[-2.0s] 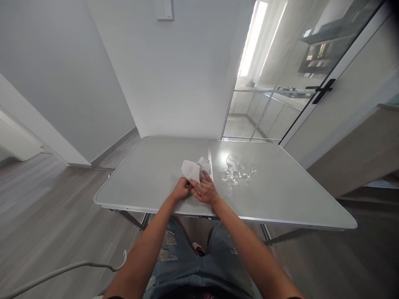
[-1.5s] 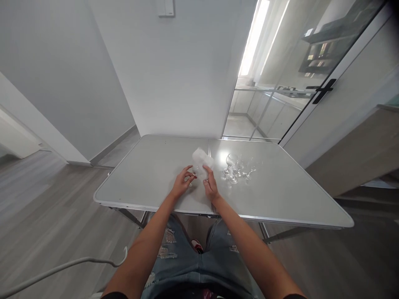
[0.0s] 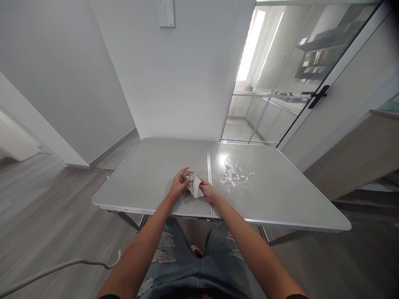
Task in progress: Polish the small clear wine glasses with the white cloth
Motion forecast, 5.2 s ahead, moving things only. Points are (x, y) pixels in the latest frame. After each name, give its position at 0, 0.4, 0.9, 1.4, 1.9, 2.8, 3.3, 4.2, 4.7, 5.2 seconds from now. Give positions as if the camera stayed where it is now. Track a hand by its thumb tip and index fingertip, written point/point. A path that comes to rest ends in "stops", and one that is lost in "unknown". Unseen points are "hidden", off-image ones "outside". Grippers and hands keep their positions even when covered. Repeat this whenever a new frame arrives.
white cloth: (196, 187) (196, 187) (195, 188) (195, 186) (197, 185) (197, 184) (196, 187) (197, 179) stops
right hand: (193, 184)/(191, 185) (195, 184)/(194, 182) (194, 185)/(194, 182) (195, 183)/(193, 184) (195, 182)/(195, 182) (196, 180)/(195, 183) (193, 187)/(193, 185) (198, 179)/(195, 175) (199, 179)/(199, 167) (199, 181)/(197, 171)

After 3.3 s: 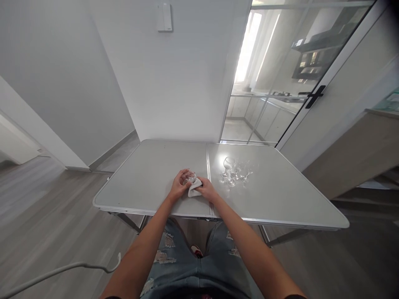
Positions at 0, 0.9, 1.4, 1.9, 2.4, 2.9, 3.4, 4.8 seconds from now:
white cloth: (195, 188) (196, 179) (197, 175) (198, 178) (199, 176) (199, 177) (197, 176) (198, 183)
small clear wine glass: (191, 179) (187, 175) (188, 177) (189, 178) (189, 177) (187, 177) (188, 177) (184, 174)
left hand: (191, 184)/(189, 171) (190, 181)/(182, 169) (193, 184)/(185, 172) (194, 186)/(187, 173) (194, 186)/(187, 173) (192, 184)/(184, 171) (193, 185)/(186, 172) (189, 179)/(180, 169)
right hand: (192, 187)/(193, 186) (197, 180)/(195, 176) (199, 180)/(199, 168) (199, 182)/(197, 172) (202, 181)/(200, 170) (199, 179)/(197, 179) (199, 180)/(197, 170) (200, 181)/(202, 184)

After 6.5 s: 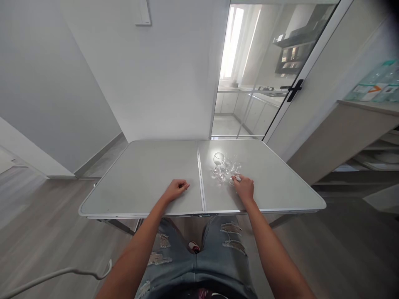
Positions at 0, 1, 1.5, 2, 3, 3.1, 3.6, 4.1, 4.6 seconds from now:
white cloth: (238, 179) (229, 185) (196, 186) (196, 185) (198, 184) (203, 180) (242, 180) (237, 178) (198, 173)
small clear wine glass: (234, 173) (233, 173) (233, 173) (233, 173) (233, 173) (233, 173) (234, 172) (233, 171) (198, 162)
small clear wine glass: (216, 173) (216, 173) (216, 173) (216, 173) (216, 173) (216, 173) (221, 170) (223, 169) (171, 158)
left hand: (189, 185)/(185, 191) (189, 185)/(182, 190) (189, 185)/(179, 189) (188, 184)/(179, 188) (188, 183)/(180, 189) (187, 181)/(180, 188) (225, 178)/(219, 174) (226, 174)/(225, 177) (173, 166)/(174, 168)
right hand: (234, 177)/(235, 177) (224, 181)/(225, 184) (194, 185)/(195, 186) (194, 185)/(195, 185) (196, 182)/(196, 184) (200, 179)/(200, 182) (235, 177)/(239, 175) (233, 176)/(234, 177) (195, 171)/(195, 171)

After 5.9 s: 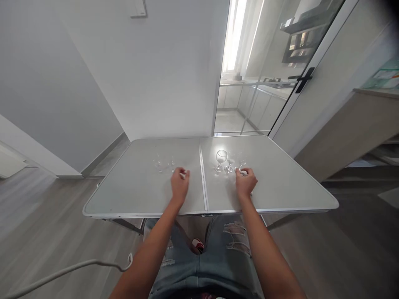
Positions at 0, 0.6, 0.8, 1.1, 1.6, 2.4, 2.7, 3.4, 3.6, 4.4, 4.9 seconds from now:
white cloth: (243, 173) (243, 168) (244, 169) (248, 168) (188, 171) (208, 174) (232, 170) (186, 178) (177, 179) (195, 189) (208, 194)
small clear wine glass: (222, 157) (221, 158) (210, 158) (158, 173) (151, 174) (153, 175) stops
small clear wine glass: (240, 164) (242, 160) (243, 161) (246, 160) (186, 164) stops
small clear wine glass: (229, 166) (229, 166) (229, 166) (229, 166) (229, 166) (229, 166) (230, 163) (184, 170) (171, 175) stops
left hand: (187, 173)/(185, 173) (222, 168)/(221, 166) (212, 166)/(214, 167) (166, 182)/(166, 180) (155, 182)/(155, 181) (158, 182)/(155, 180) (158, 184)/(153, 183) (161, 189)/(160, 196) (162, 190)/(161, 196) (196, 185)/(194, 187) (203, 182)/(201, 180)
right hand: (237, 169)/(240, 170) (239, 167)/(241, 168) (240, 166)/(242, 169) (244, 164)/(245, 166) (184, 169)/(185, 173) (201, 172)/(205, 173) (226, 168)/(236, 166) (180, 176)/(181, 176) (171, 179)/(173, 179) (199, 179)/(199, 176) (207, 182)/(208, 180)

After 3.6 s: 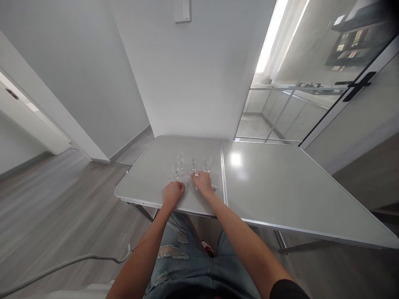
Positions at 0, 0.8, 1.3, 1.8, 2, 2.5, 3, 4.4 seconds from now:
white cloth: (197, 176) (217, 189) (229, 196) (233, 195) (238, 200) (229, 194) (236, 185) (235, 183)
left hand: (182, 184)/(180, 189) (219, 185)/(216, 187) (226, 183)/(223, 182) (224, 179)/(221, 175) (223, 178)/(218, 171) (229, 186)/(230, 185) (214, 188)/(209, 192) (210, 169)/(205, 164)
right hand: (192, 175)/(193, 176) (223, 180)/(222, 177) (230, 184)/(231, 182) (238, 187)/(234, 181) (245, 192)/(238, 176) (236, 193)/(236, 190) (240, 177)/(239, 176) (238, 175)/(238, 175)

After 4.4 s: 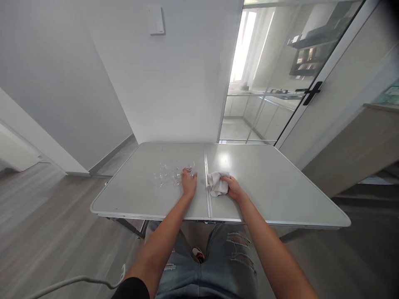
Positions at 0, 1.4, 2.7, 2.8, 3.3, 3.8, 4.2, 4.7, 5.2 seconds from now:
white cloth: (218, 184) (215, 177) (215, 186) (215, 188) (214, 189) stops
small clear wine glass: (191, 169) (206, 182) (211, 187) (211, 188) (210, 190) stops
left hand: (194, 173)/(189, 169) (205, 189)/(202, 179) (207, 192)/(207, 183) (207, 192)/(207, 183) (209, 196)/(208, 184) (211, 199)/(211, 186) (209, 196)/(211, 186) (210, 197)/(209, 183) (208, 194)/(210, 183)
right hand: (220, 177)/(220, 177) (219, 181)/(222, 181) (217, 181)/(219, 183) (216, 181)/(219, 183) (220, 194)/(222, 194) (222, 200)/(223, 201) (220, 191)/(217, 176) (221, 196)/(214, 181) (228, 197)/(210, 199)

